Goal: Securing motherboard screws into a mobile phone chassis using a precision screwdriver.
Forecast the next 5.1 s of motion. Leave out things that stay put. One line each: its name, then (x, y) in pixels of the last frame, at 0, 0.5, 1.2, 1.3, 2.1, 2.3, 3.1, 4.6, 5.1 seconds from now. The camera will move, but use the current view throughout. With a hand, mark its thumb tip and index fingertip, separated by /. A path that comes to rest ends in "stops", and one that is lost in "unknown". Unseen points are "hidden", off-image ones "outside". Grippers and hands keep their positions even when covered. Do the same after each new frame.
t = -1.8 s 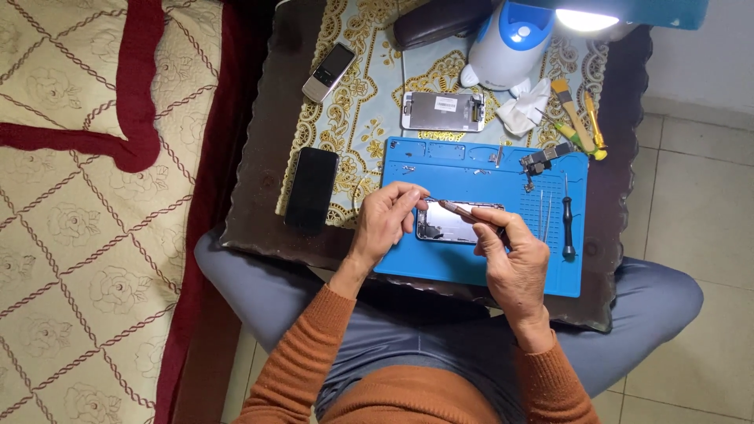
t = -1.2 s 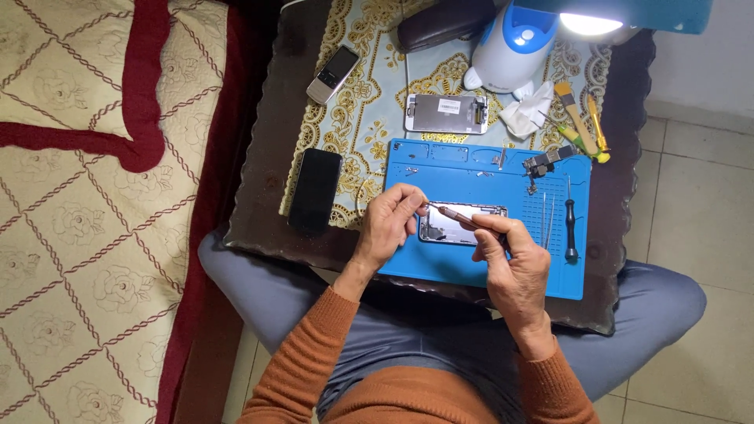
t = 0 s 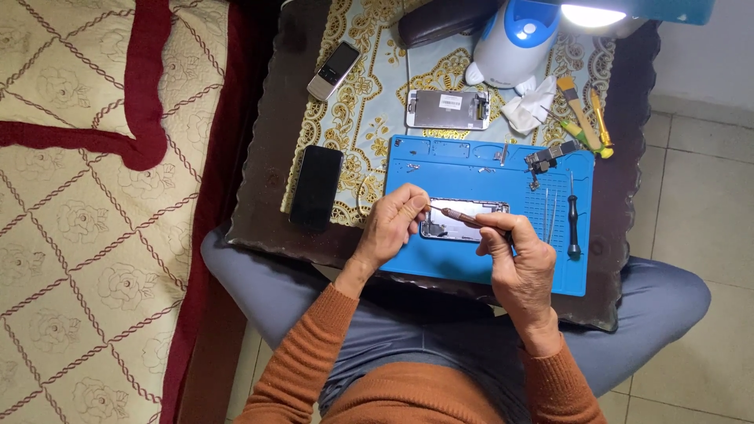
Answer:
brown-handled precision screwdriver: (469, 219) (470, 219) (472, 220) (472, 220) (471, 226) (476, 220) (490, 178) (516, 187) (506, 173)
left hand: (422, 196)/(428, 210) (423, 197)/(430, 211) (418, 196)/(430, 207) (413, 195)/(425, 205) (414, 225)/(417, 222) (413, 225)/(415, 222) (435, 183)/(441, 168) (415, 213)/(415, 204) (418, 214)/(418, 205)
right hand: (482, 227)/(477, 217) (484, 227)/(477, 218) (486, 229)/(478, 219) (488, 228)/(480, 219) (484, 230)/(478, 223) (486, 226)/(481, 218) (498, 188)/(485, 173) (527, 199)/(520, 185) (514, 181)/(506, 167)

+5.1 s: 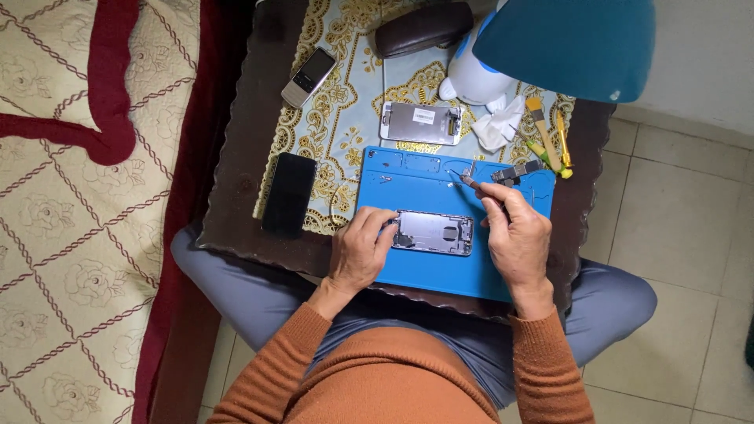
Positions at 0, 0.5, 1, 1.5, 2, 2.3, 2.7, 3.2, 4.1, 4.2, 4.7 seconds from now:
brown-handled precision screwdriver: (479, 190) (479, 190) (482, 190) (482, 189) (473, 195) (460, 199) (464, 200) stops
left hand: (396, 224)/(397, 215) (396, 225)/(396, 216) (417, 203)/(423, 192) (422, 202)/(426, 188) (411, 192)/(413, 183) (404, 191)/(408, 183) (408, 194)/(421, 184) (405, 200)/(413, 188) (424, 201)/(427, 188) (426, 202)/(428, 188) (430, 206)/(430, 185)
right hand: (487, 198)/(479, 184) (484, 197)/(477, 184) (485, 196)/(482, 185) (488, 196)/(484, 184) (479, 202)/(475, 190) (465, 205)/(461, 194) (472, 204)/(467, 198) (479, 206)/(473, 196) (479, 199)/(473, 202) (479, 200)/(472, 204) (477, 205)/(470, 207)

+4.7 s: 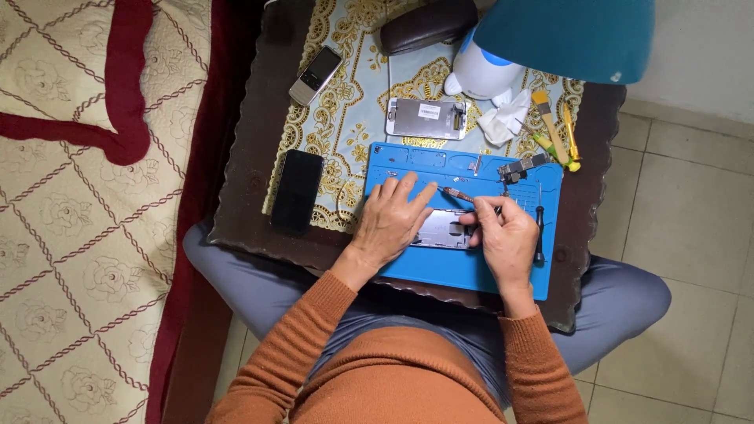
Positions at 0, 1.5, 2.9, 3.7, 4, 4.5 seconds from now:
brown-handled precision screwdriver: (469, 198) (472, 206) (459, 197) (462, 221) (460, 217) (469, 222)
left hand: (432, 204)/(433, 183) (422, 197)/(425, 181) (405, 191)/(410, 181) (403, 194)/(406, 198) (409, 196)/(414, 204) (414, 224)/(408, 203)
right hand: (478, 201)/(471, 204) (477, 212)/(476, 205) (462, 201)/(461, 190) (476, 228)/(471, 218) (473, 229)/(467, 217) (482, 230)/(477, 219)

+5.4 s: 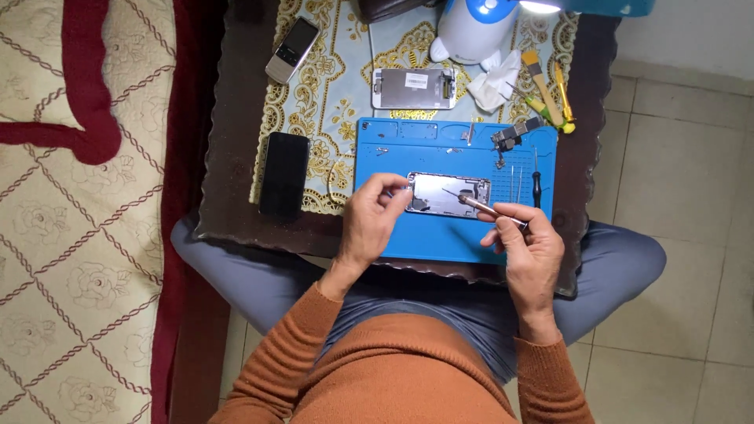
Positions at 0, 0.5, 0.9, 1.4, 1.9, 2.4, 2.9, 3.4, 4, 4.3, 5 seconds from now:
brown-handled precision screwdriver: (484, 208) (467, 213) (465, 212) (462, 212) (463, 212) (464, 213) (463, 212) (445, 204) (442, 206) (441, 205) (425, 202)
left hand: (414, 199)/(411, 185) (418, 185)/(424, 200) (418, 191)/(422, 199) (412, 188)/(419, 194) (414, 190)/(420, 196) (416, 190)/(421, 197) (404, 194)/(410, 199) (409, 220)/(413, 206) (407, 220)/(412, 208) stops
right hand: (499, 219)/(494, 209) (483, 220)/(478, 211) (481, 220)/(475, 211) (474, 221)/(469, 211) (474, 221)/(469, 211) (475, 221)/(468, 212) (475, 219)/(469, 210) (447, 208)/(443, 203) (442, 210)/(440, 204) (443, 210)/(440, 203) (423, 198)/(425, 201)

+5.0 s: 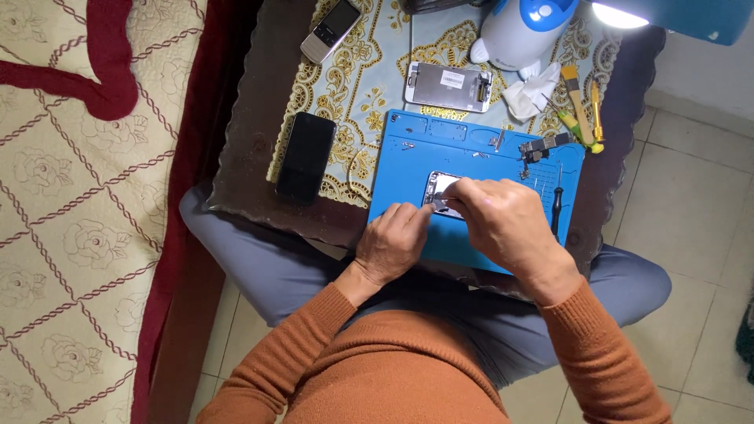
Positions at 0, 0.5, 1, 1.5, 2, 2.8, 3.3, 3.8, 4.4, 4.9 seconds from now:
brown-handled precision screwdriver: (451, 200) (443, 196) (444, 195) (442, 194) (444, 193) (445, 193) (505, 196) (501, 196) (482, 184) (482, 184)
right hand: (450, 197)/(452, 200) (445, 189)/(454, 197) (445, 190)/(459, 197) (443, 191)/(457, 194) (446, 188)/(457, 187) (457, 183)/(468, 192) (512, 206)/(511, 197) (511, 209)/(507, 195) (488, 191)/(483, 176) (487, 192)/(483, 179)

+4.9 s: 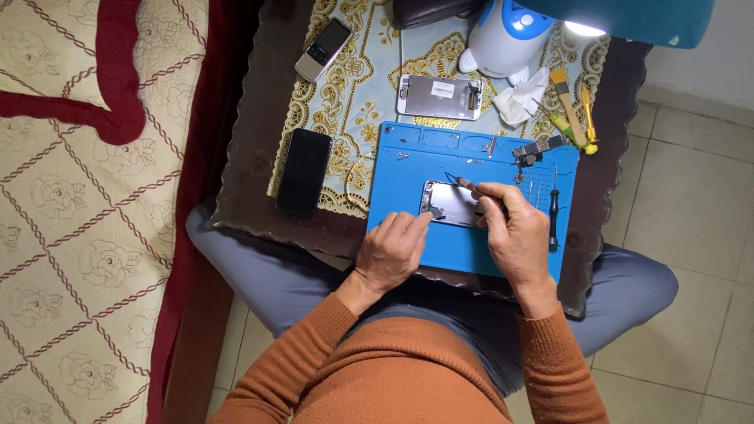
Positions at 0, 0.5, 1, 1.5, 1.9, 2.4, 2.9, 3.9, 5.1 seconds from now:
brown-handled precision screwdriver: (477, 190) (479, 194) (468, 201) (464, 206) (464, 207) (463, 207) (463, 207) (465, 208) (461, 204)
left hand: (421, 223)/(430, 213) (421, 219)/(425, 211) (416, 186)/(421, 191) (415, 183)/(427, 190) (421, 186)/(425, 196) (419, 188)/(425, 195) (415, 185)/(423, 193) (414, 186)/(421, 196) (431, 229)/(438, 222)
right hand: (483, 197)/(478, 184) (488, 204)/(478, 190) (480, 213)/(470, 200) (478, 217)/(466, 205) (475, 217)/(461, 205) (473, 217)/(462, 206) (471, 217)/(463, 204) (473, 218)/(465, 206) (468, 209)/(458, 205)

